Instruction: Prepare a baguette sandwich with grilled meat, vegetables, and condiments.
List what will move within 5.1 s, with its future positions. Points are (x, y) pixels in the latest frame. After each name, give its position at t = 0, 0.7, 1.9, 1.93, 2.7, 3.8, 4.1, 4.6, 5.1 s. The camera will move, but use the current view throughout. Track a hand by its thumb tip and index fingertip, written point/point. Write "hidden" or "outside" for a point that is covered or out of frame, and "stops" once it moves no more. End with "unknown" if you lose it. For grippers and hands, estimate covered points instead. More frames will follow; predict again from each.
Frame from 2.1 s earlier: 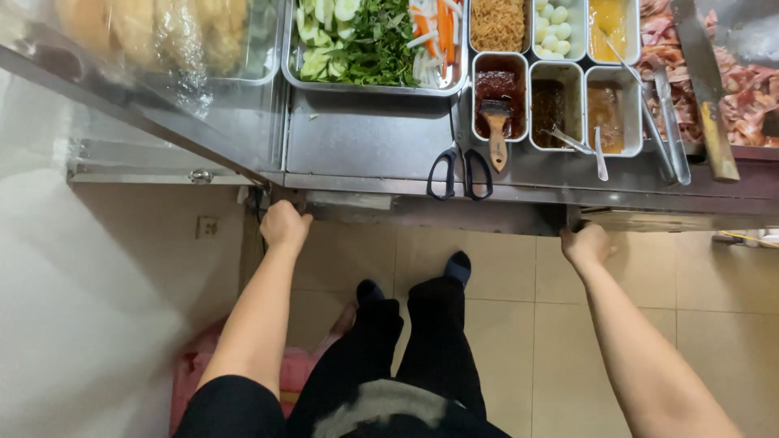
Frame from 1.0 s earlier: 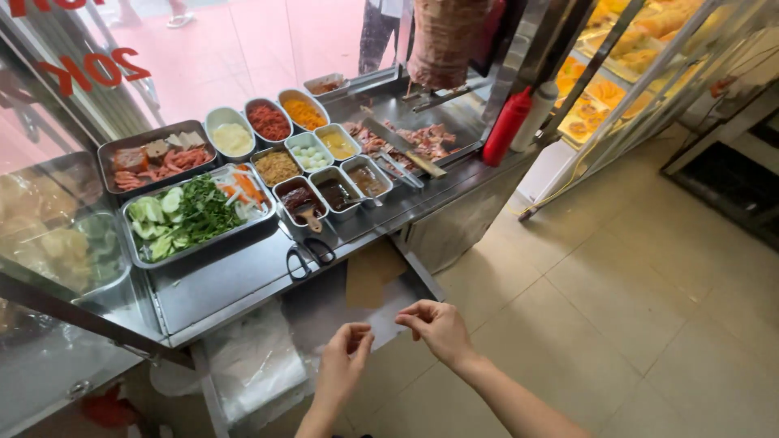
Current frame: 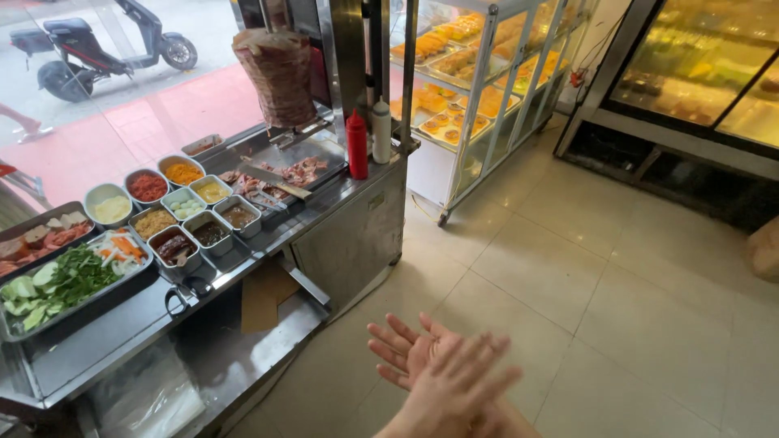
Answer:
clear plastic bag: hidden hidden hidden hidden hidden (104, 407) (122, 401) outside outside
clear plastic bag: hidden hidden hidden hidden hidden hidden hidden (203, 396) (112, 400)
left hand: (467, 370)/(472, 327) (225, 381)/(227, 377) outside/(162, 432) outside/(165, 435) outside (84, 426)/(83, 433) (125, 406)/(133, 419) outside outside
right hand: (431, 312)/(393, 311) (377, 327)/(369, 317) (236, 311)/(230, 310) (235, 312)/(229, 311) (245, 328)/(239, 328) (202, 357)/(200, 362) (140, 407)/(147, 407) (229, 385)/(228, 394) (124, 436)/(101, 402)

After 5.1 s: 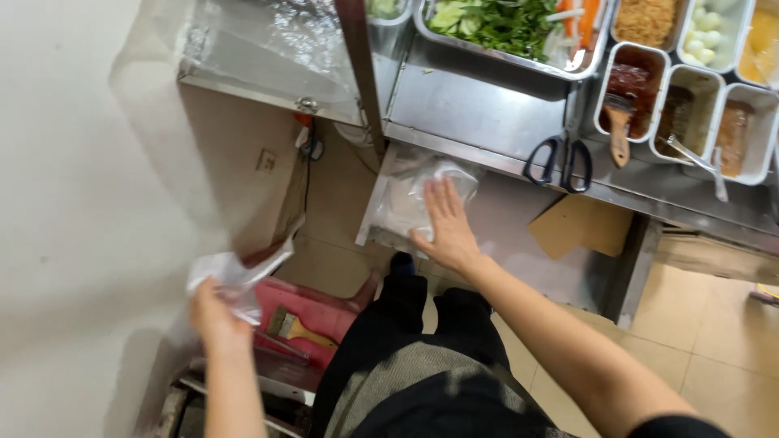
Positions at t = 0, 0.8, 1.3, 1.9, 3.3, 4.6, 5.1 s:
clear plastic bag: (237, 277) (410, 287) (528, 247) (540, 271) (504, 269) (547, 232) (547, 232)
clear plastic bag: (438, 189) (423, 206) hidden hidden hidden hidden hidden
brown paper sleeve: (561, 227) (561, 227) (561, 227) (561, 227) (561, 227) (584, 248) (586, 318)
left hand: (210, 280)/(210, 283) (399, 246)/(406, 257) (464, 212)/(500, 238) (499, 228)/(494, 228) (446, 239)/(458, 221) (457, 292)/(460, 267) (560, 328)/(574, 268)
right hand: (416, 226)/(433, 180) (437, 228)/(435, 213) (535, 263)/(523, 270) (531, 285)/(552, 265) (522, 301)/(508, 283) (570, 265)/(577, 268) (632, 348)/(631, 344)

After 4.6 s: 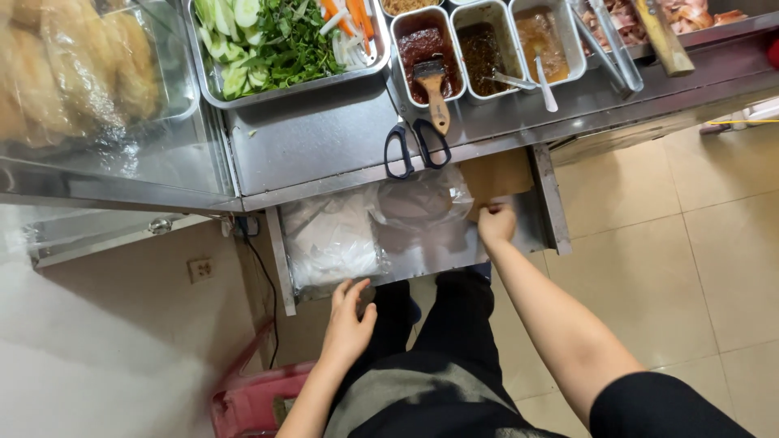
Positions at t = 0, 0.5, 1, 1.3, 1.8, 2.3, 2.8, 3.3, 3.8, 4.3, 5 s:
brown paper sleeve: (489, 185) (508, 256) (441, 244) (369, 359) outside outside outside outside outside hidden hidden
metal tongs: (609, 46) (609, 46) (594, 62) (569, 36) (589, 100) (357, 350) outside outside outside outside outside
left hand: (372, 306)/(366, 280) (467, 289)/(446, 231) (428, 269)/(423, 279) (361, 394)/(364, 392) outside outside outside outside outside outside outside
right hand: (483, 208)/(491, 206) (551, 262)/(549, 259) (616, 108)/(627, 91) (587, 75)/(594, 64) (543, 172)/(557, 155) (405, 426)/(394, 396) outside outside outside outside outside

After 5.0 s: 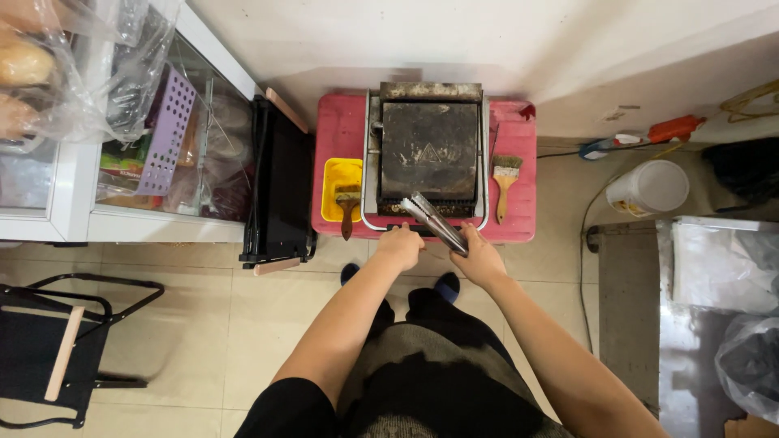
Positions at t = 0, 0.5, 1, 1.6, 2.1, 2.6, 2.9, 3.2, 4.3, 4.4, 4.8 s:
brown paper sleeve: hidden hidden hidden (440, 258) (475, 267) (546, 322) (510, 364) (479, 434) outside outside outside
metal tongs: (436, 223) (438, 224) (439, 224) (444, 224) (546, 246) (575, 426) outside outside outside outside outside
sandwich press lid with handle: (430, 153) (434, 152) (436, 153) (439, 150) (470, 178) stops
left hand: (413, 253)/(424, 249) (416, 254)/(426, 251) (416, 254)/(426, 252) (420, 255)/(431, 252) (472, 259)/(468, 247) (556, 295)/(557, 290) (522, 334)/(528, 325) (481, 413)/(489, 394) outside outside outside
right hand: (453, 253)/(464, 223) (455, 253)/(465, 231) (457, 254)/(466, 234) (462, 254)/(472, 228) (534, 290)/(550, 280) outside/(542, 435) outside outside outside outside outside

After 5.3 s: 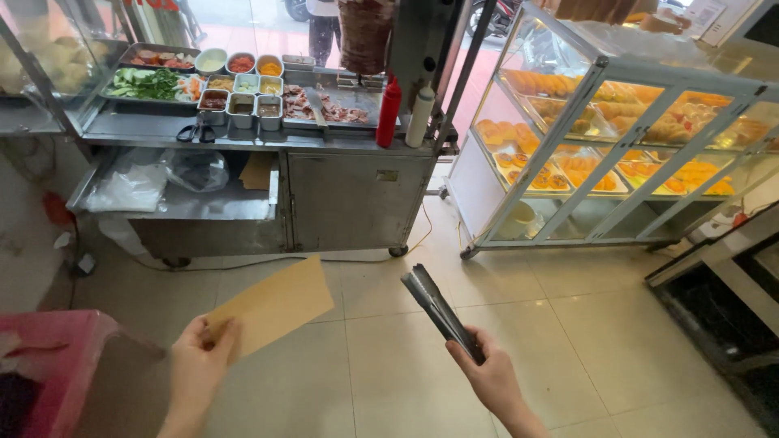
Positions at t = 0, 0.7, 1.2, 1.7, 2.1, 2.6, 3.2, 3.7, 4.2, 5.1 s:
brown paper sleeve: (273, 305) (69, 403) (50, 416) (36, 435) outside outside (44, 437) outside outside outside
metal tongs: (441, 311) (202, 260) (71, 253) (48, 277) (14, 304) (23, 306) (11, 312) (59, 321) outside outside
left hand: (236, 322)/(230, 319) outside/(0, 423) outside (4, 436)/outside outside outside (17, 435)/outside outside outside outside
right hand: (449, 348)/(457, 336) (206, 299)/(226, 278) (89, 272)/(109, 260) (62, 284)/(80, 283) (27, 309)/(49, 312) (30, 311)/(56, 310) (17, 319)/(44, 319) (64, 333)/(82, 338) outside outside

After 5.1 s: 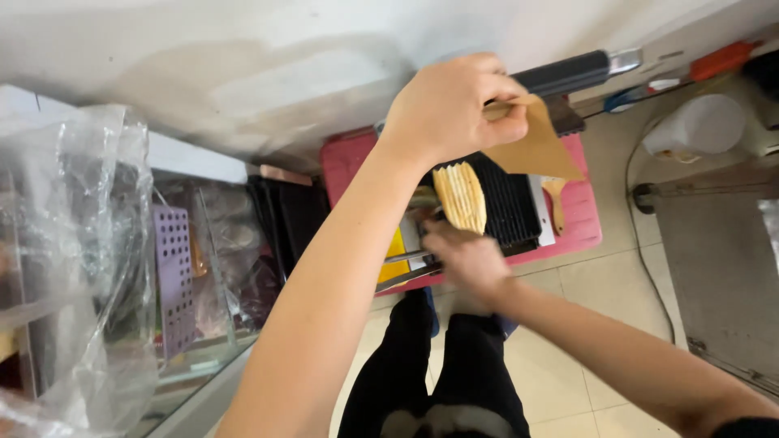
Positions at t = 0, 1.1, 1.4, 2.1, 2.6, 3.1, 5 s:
brown paper sleeve: (533, 146) (527, 150) (522, 155) (541, 241) (532, 319) outside outside
metal tongs: (408, 268) (440, 292) (378, 338) (525, 294) (671, 399) outside hidden
sandwich press lid with handle: (499, 107) (488, 107) (489, 98) (466, 128) (471, 158) (471, 158) hidden
basting brush with dark brown handle: (426, 217) (470, 230) (395, 282) (402, 259) (402, 259) hidden hidden
left hand: (521, 117)/(521, 104) (508, 115)/(505, 101) (510, 116)/(499, 102) (496, 193)/(484, 180) (476, 268)/(474, 262) (714, 251)/(704, 243) outside
right hand: (449, 256)/(431, 242) (485, 263)/(481, 262) (417, 314)/(403, 305) (526, 331)/(544, 313) (635, 399)/(636, 411) (760, 419)/(766, 430) outside

